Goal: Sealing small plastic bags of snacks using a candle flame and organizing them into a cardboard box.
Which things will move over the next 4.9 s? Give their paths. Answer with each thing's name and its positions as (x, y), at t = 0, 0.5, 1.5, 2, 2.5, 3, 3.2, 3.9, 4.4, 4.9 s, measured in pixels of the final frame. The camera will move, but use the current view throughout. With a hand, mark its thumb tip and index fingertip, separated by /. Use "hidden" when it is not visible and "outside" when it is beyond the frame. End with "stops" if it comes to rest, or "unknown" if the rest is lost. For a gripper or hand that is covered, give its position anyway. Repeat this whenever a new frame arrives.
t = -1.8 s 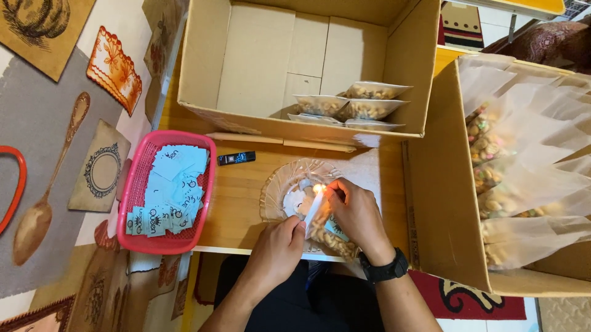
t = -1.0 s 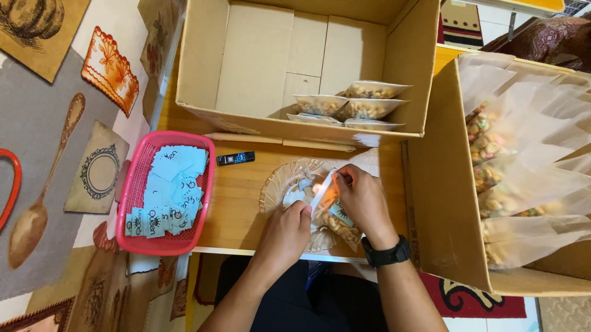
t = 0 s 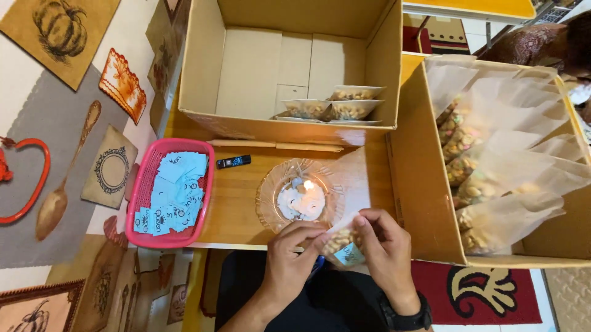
small clear snack bag with blue label: (343, 246) (330, 281) (326, 274) (327, 271) (323, 275) (328, 264) (327, 272) (326, 272) (323, 272) (315, 261)
left hand: (328, 239)/(330, 232) (324, 273)/(326, 270) (313, 270)/(315, 262) (325, 268)/(325, 262) (324, 267)/(322, 264) (311, 259)/(306, 259) (314, 262)/(301, 256) (307, 270)/(308, 256) (325, 274)/(311, 222) (310, 247)/(300, 214)
right hand: (359, 220)/(355, 220) (326, 276)/(329, 270) (336, 262)/(332, 258) (338, 268)/(333, 267) (325, 272)/(326, 265) (353, 258)/(348, 257) (355, 257)/(349, 256) (358, 270)/(355, 269) (325, 268)/(324, 262) (325, 260)/(324, 256)

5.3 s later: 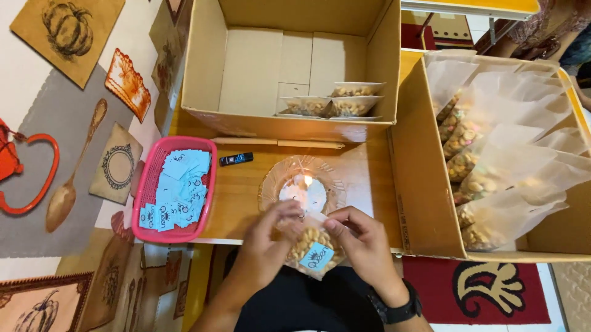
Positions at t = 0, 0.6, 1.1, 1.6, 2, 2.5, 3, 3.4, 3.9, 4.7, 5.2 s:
small clear snack bag with blue label: (313, 248) (302, 222) (305, 212) (307, 212) (308, 212) (304, 223) (318, 255) (326, 261) (317, 256) (323, 258) (327, 252)
left hand: (296, 228)/(300, 208) (300, 205)/(293, 186) (303, 196)/(298, 178) (305, 198)/(300, 177) (306, 196)/(301, 178) (303, 212)/(291, 181) (306, 238)/(309, 237) (306, 247)/(305, 210) (305, 242)/(295, 213) (326, 262)/(331, 233) (317, 255)/(319, 239)
right hand: (328, 224)/(326, 228) (319, 195)/(322, 205) (326, 191)/(322, 197) (327, 189)/(325, 197) (326, 184)/(327, 198) (318, 199)/(319, 204) (331, 249)/(328, 250) (338, 259)/(335, 260) (331, 256)/(327, 252) (337, 253)/(333, 252) (343, 254)/(343, 255)

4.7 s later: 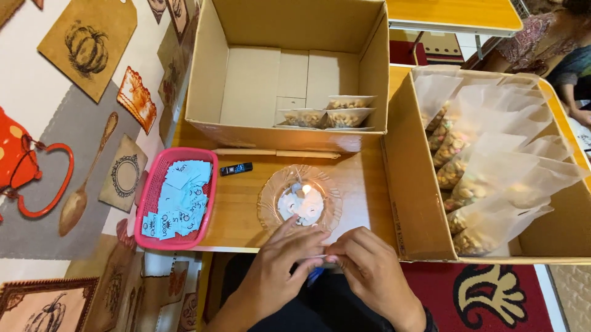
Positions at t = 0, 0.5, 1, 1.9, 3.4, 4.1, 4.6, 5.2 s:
small clear snack bag with blue label: (319, 258) (322, 252) (316, 255) (324, 228) (320, 220) (321, 213) (329, 204) (331, 239)
left hand: (323, 262)/(326, 234) (313, 254)/(315, 239) (297, 238)/(294, 212) (306, 212)/(310, 225) (292, 226)/(287, 236) (293, 214)/(291, 226) (301, 202)/(297, 216) (316, 227)/(321, 220)
right hand: (332, 252)/(328, 252) (338, 253)/(338, 255) (351, 229)/(344, 227) (328, 194)/(323, 202) (319, 189)/(316, 197) (314, 179)/(322, 191) (325, 171)/(328, 180) (351, 216)/(348, 215)

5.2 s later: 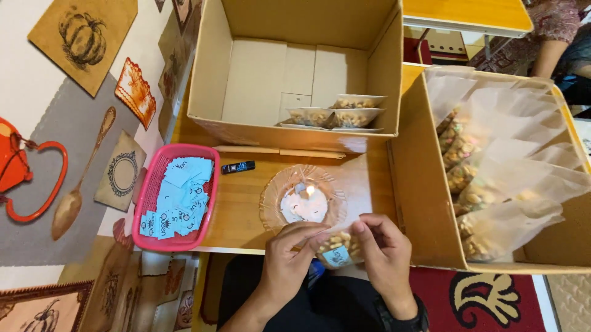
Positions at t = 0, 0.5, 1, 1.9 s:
small clear snack bag with blue label: (338, 249) (329, 286) (328, 268) (318, 271)
left hand: (324, 237)/(329, 229) (326, 277)/(335, 270) (317, 263)/(321, 257) (305, 241)/(313, 237)
right hand: (359, 225)/(356, 223) (331, 277)/(325, 260) (342, 267)/(340, 261) (328, 255)/(324, 255)

